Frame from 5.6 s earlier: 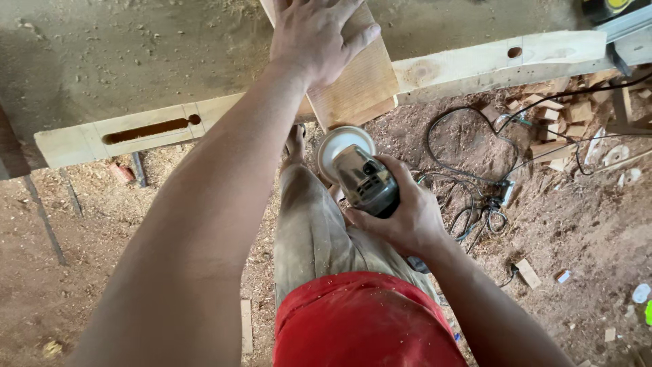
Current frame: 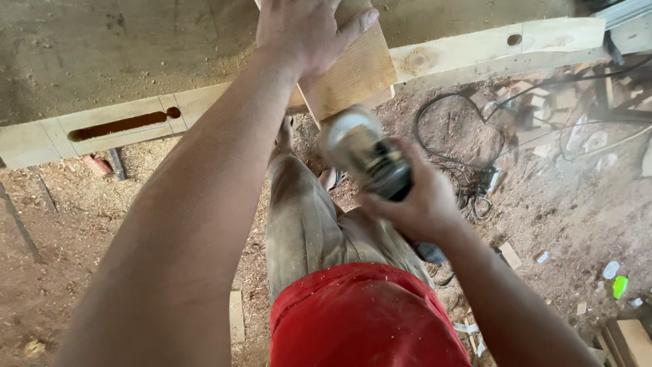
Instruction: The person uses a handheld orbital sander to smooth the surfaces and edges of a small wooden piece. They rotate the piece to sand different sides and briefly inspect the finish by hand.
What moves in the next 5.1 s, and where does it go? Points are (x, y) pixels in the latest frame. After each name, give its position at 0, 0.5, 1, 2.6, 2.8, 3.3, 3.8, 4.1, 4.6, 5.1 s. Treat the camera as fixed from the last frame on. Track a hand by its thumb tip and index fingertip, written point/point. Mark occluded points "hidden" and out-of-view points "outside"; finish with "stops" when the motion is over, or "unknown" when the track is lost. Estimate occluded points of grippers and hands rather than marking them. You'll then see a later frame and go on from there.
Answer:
dark green angle grinder with sanding disc: (387, 175) (405, 163) (407, 176) (409, 198) (456, 205) (636, 86) outside outside outside outside
small curved wooden piece: hidden hidden (338, 51) (327, 43) (322, 38) (368, 52) (368, 52) (368, 52) (383, 75) (344, 78)
right hand: (362, 203)/(399, 147) (379, 191)/(420, 134) (382, 205)/(417, 147) (390, 228)/(418, 166) (438, 206)/(466, 160) outside/(639, 41) outside outside outside outside

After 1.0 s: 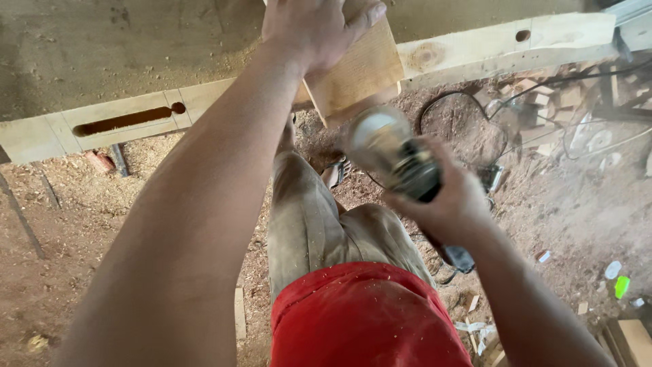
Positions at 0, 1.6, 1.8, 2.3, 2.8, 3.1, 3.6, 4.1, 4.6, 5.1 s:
dark green angle grinder with sanding disc: (413, 175) (415, 198) (462, 205) (650, 85) outside outside outside outside outside outside
small curved wooden piece: (344, 49) (333, 41) (328, 36) (376, 50) (376, 50) (376, 50) (391, 74) (349, 76) (316, 50) (46, 174)
left hand: (384, 16)/outside (365, 3)/outside outside (525, 221)/(529, 139) (640, 145)/(633, 34) outside outside/(407, 2) (294, 39)/(286, 62) (204, 71)/(188, 17) (5, 219)/outside
right hand: (387, 205)/(422, 146) (395, 228)/(423, 166) (444, 206)/(472, 159) outside outside outside outside outside (429, 46)/outside (99, 188)/(104, 123)

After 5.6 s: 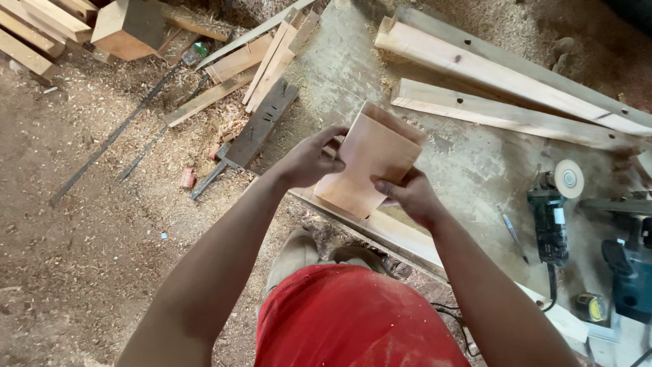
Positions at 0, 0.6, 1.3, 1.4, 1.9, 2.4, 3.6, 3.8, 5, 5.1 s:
small curved wooden piece: (371, 163) (380, 170) (386, 180) (387, 177) (383, 174) (368, 172) (379, 159) (408, 140) (384, 146) (379, 150)
left hand: (342, 167)/(351, 132) (348, 187)/(355, 156) (352, 191)/(358, 160) (355, 192)/(356, 159) (371, 174)/(361, 155) (359, 160)/(352, 136) (372, 155)/(356, 146) (395, 126)/(372, 115) (352, 129)/(350, 129) (348, 131)/(347, 130)
right hand: (377, 184)/(378, 173) (376, 204)/(383, 187) (381, 212)/(383, 198) (392, 198)/(395, 180) (371, 96)/(389, 87) (338, 110)/(341, 102) (465, 187)/(467, 179) (447, 229)/(451, 215) (430, 235)/(433, 222) (429, 235)/(432, 221)

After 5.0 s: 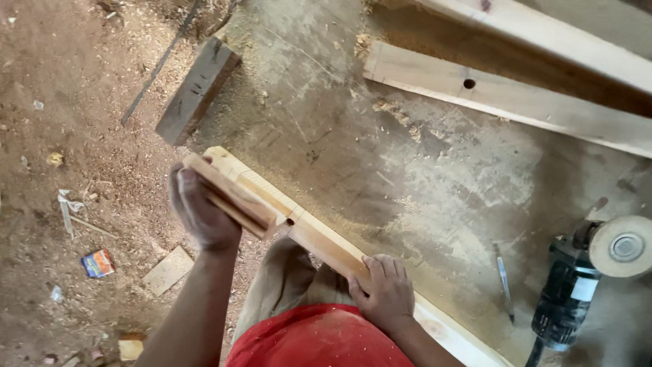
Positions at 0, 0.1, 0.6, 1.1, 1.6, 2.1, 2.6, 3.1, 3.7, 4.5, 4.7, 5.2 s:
small curved wooden piece: (234, 196) (233, 198) (237, 200) (248, 194) (248, 194) (248, 194) (248, 194) (231, 207) (227, 208) (236, 223) (279, 258) (302, 274)
left hand: (183, 175)/(203, 164) (185, 174)/(203, 164) (184, 177)/(206, 164) (256, 250)/(263, 245) (269, 237)/(278, 236) (258, 232)/(272, 236) (190, 202)/(189, 195) (190, 135)/(196, 147) (192, 138)/(196, 148) (195, 137)/(196, 147) (196, 134)/(199, 146) (218, 290)/(250, 223)
right hand: (353, 276)/(366, 259) (353, 277)/(365, 258) (352, 279)/(364, 260) (345, 281)/(361, 261) (343, 282)/(361, 259) (347, 279)/(365, 257) (309, 261)/(328, 232) (134, 207)/(165, 158) (153, 201)/(178, 172) (172, 223)/(203, 186) (236, 263)/(268, 213) (218, 272)/(255, 205)

